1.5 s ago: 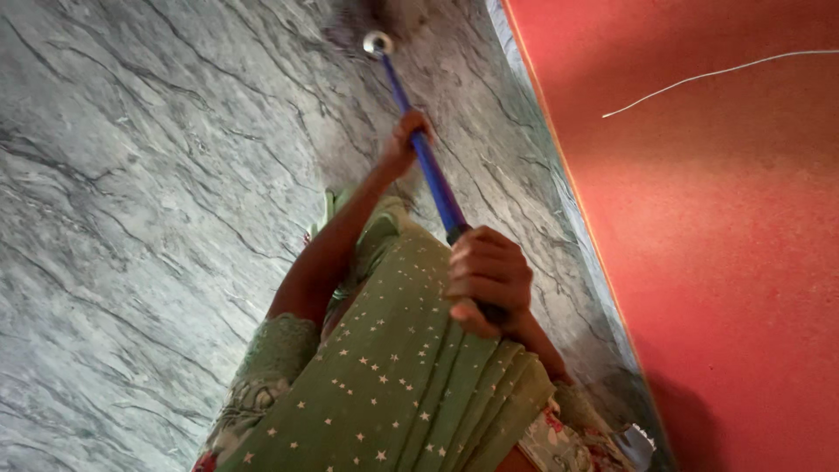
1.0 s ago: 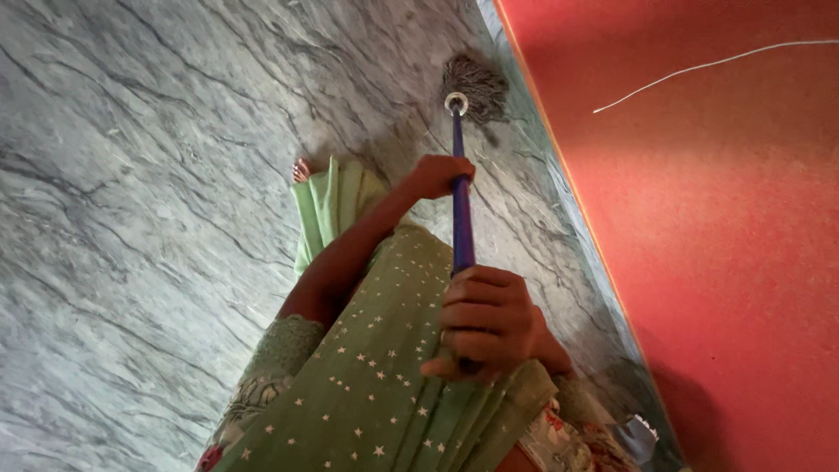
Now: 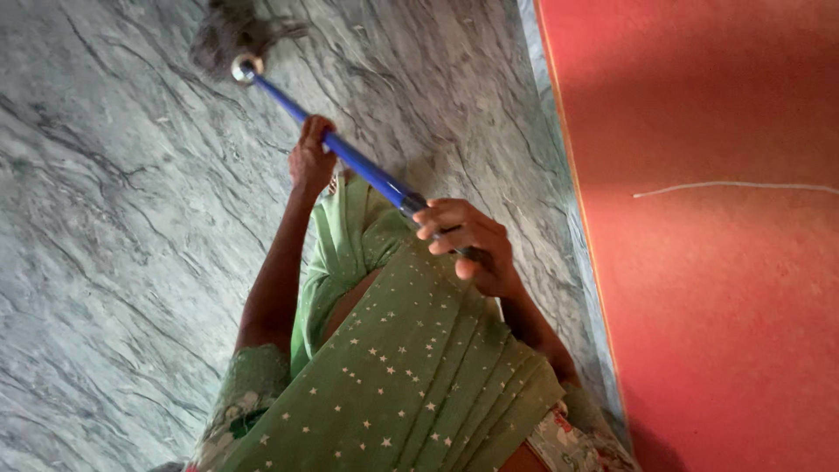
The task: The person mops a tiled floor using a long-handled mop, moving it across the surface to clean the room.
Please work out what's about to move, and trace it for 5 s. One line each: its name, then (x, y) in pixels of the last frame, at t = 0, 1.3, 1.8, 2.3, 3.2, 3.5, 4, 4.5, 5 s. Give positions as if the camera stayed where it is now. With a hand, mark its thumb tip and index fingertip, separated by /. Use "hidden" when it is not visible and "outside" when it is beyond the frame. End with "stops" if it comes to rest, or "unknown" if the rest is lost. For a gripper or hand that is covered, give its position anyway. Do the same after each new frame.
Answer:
blue-handled string mop: (338, 147) (366, 84) (399, 107) outside outside outside outside outside outside
left hand: (337, 140)/(331, 131) (411, 86)/(399, 63) (435, 124)/(437, 103) (370, 6)/outside (260, 29)/(258, 31) outside outside outside outside
right hand: (464, 271)/(440, 248) (311, 221)/(304, 216) (260, 197)/(238, 171) (300, 81)/(266, 66) outside outside outside outside outside

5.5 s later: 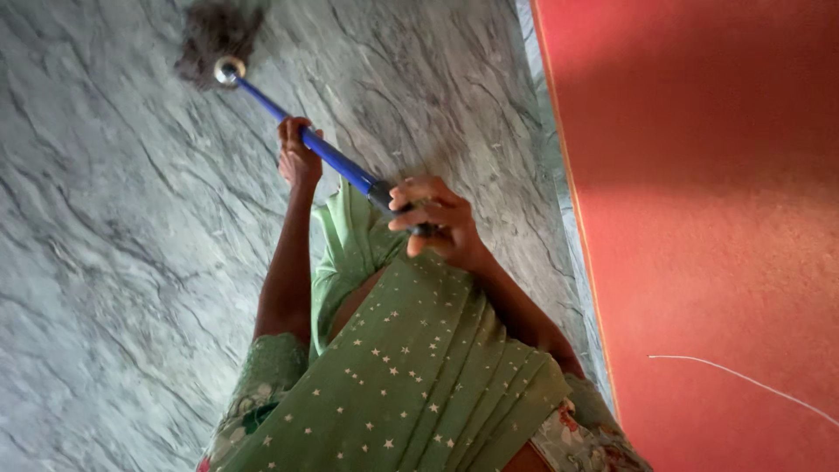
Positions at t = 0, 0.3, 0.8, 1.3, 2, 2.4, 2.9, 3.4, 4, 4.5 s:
blue-handled string mop: (316, 144) (314, 216) (364, 211) (494, 214) (442, 270) (325, 309) (270, 368) (340, 369) (487, 452) outside
left hand: (320, 134)/(308, 126) (309, 197)/(294, 198) (360, 177)/(335, 175) (491, 185)/(487, 159) (448, 224)/(446, 216) (344, 255)/(333, 248) (294, 315)/(257, 298) (359, 314)/(335, 291) (491, 386)/(490, 370) (488, 407)/(484, 398)
right hand: (407, 252)/(395, 222) (439, 241)/(425, 244) (494, 297)/(496, 308) (513, 356)/(524, 362) (406, 435)/(426, 436) outside/(337, 470) outside outside outside outside

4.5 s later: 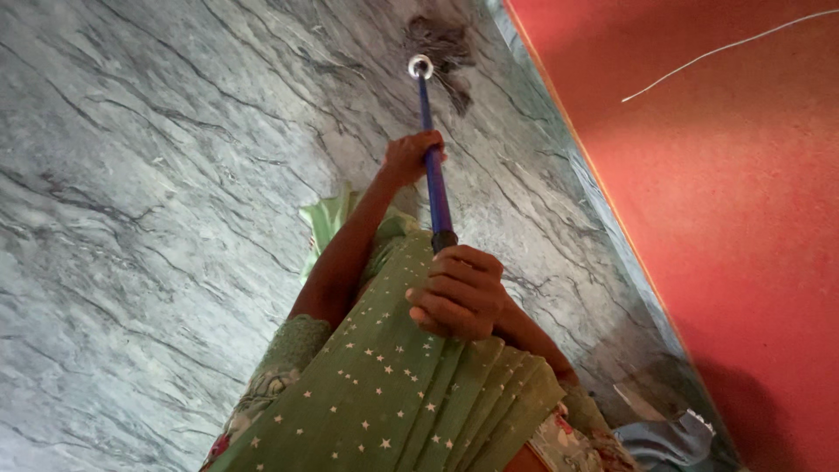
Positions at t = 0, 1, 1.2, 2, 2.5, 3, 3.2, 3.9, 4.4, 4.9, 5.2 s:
blue-handled string mop: (434, 168) (187, 285) (196, 299) (391, 244) (468, 293) (381, 311) (320, 331) (263, 398) (382, 345) (523, 330) (531, 362)
left hand: (445, 156)/(438, 148) (222, 249)/(198, 243) (240, 267)/(212, 260) (406, 210)/(396, 190) (472, 249)/(460, 242) (388, 257)/(377, 253) (333, 273)/(317, 271) (287, 343)/(261, 335) (383, 291)/(366, 276) (505, 280)/(502, 266) (506, 300)/(505, 296)
right hand: (405, 300)/(418, 292) (252, 372)/(248, 362) (280, 361)/(269, 367) (397, 419)/(408, 417) outside/(476, 456) outside outside outside outside outside outside

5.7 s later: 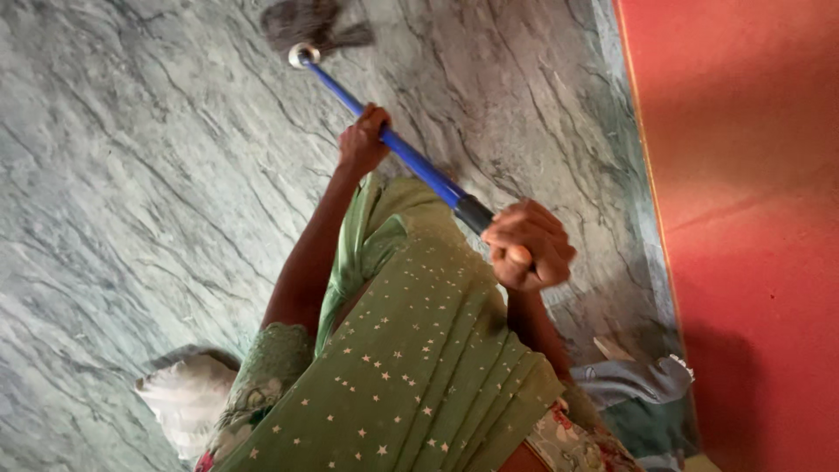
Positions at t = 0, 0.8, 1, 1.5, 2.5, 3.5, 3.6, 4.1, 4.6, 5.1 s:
blue-handled string mop: (396, 144) (348, 213) (407, 204) (566, 195) (431, 279) (504, 296) (535, 293) (606, 312) (516, 316) (378, 311)
left hand: (393, 133)/(384, 125) (347, 193)/(343, 190) (392, 184)/(393, 178) (531, 165)/(539, 154) (409, 246)/(403, 234) (475, 241)/(483, 236) (505, 239)/(512, 233) (563, 266)/(570, 253) (484, 266)/(480, 255) (382, 281)/(344, 262)
right hand: (523, 255)/(497, 239) (455, 282)/(452, 281) (530, 306)/(520, 299) (635, 333)/(631, 328) (567, 379)/(551, 374) outside/(616, 467) outside outside outside (498, 392)/(483, 396)

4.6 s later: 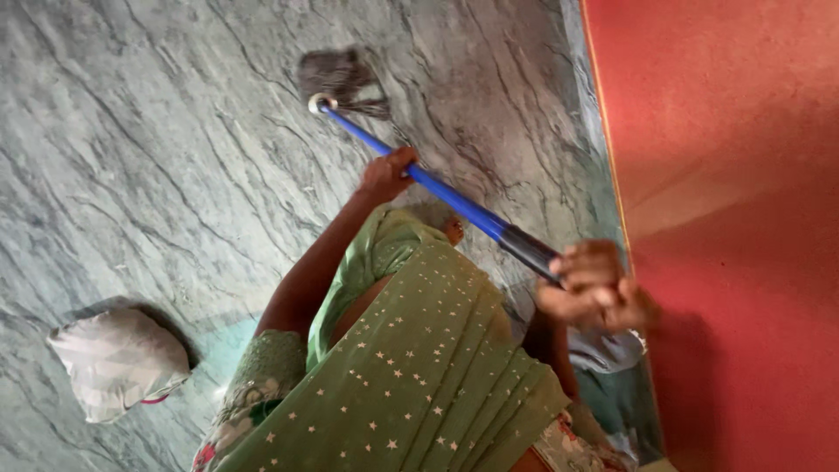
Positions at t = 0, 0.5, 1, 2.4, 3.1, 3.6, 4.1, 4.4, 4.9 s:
blue-handled string mop: (425, 180) (285, 185) (397, 194) (552, 177) (376, 89) (344, 90) (495, 5) (586, 24) (586, 19)
left hand: (416, 176)/(412, 161) (312, 195)/(269, 164) (413, 206)/(371, 167) (532, 163)/(532, 156) (363, 109)/(357, 91) (341, 110)/(321, 91) (477, 39)/(465, 9) (562, 61)/(559, 37) (561, 43)/(564, 33)
right hand: (591, 277)/(615, 279) (383, 226)/(371, 240) (518, 300)/(504, 302) (578, 302)/(592, 298) (498, 134)/(483, 152) (450, 124)/(473, 127) (568, 69)/(588, 73) (619, 65)/(633, 72) (587, 89)/(598, 77)

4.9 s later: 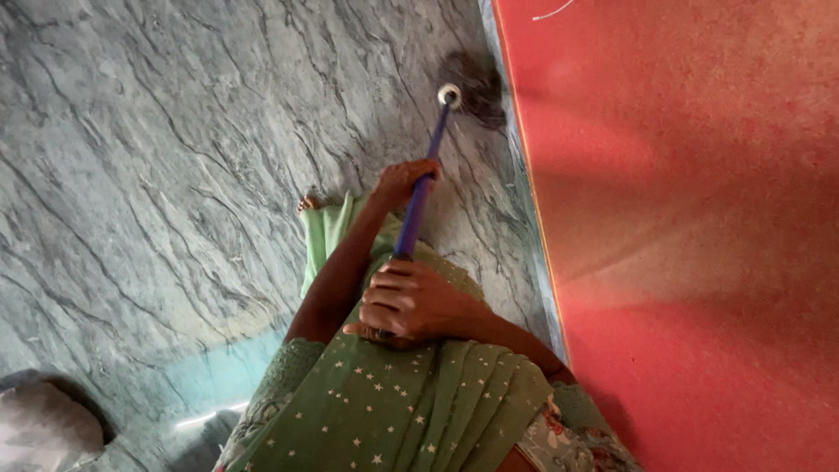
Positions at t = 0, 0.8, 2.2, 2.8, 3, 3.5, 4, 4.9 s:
blue-handled string mop: (419, 197) (224, 127) (339, 106) outside outside outside outside outside
left hand: (432, 183)/(434, 174) (248, 134)/(231, 129) (389, 129)/(383, 117) (392, 94)/(393, 55) (431, 62)/(425, 23) (485, 94)/(477, 55) (484, 101)/(479, 64) (522, 91)/(525, 29)
right hand: (357, 330)/(371, 315) (281, 177)/(270, 149) (233, 152)/(239, 142) (450, 91)/(448, 110) (521, 24)/(504, 36) (534, 0)/(517, 25) (617, 85)/(585, 92) (643, 66)/(623, 79)

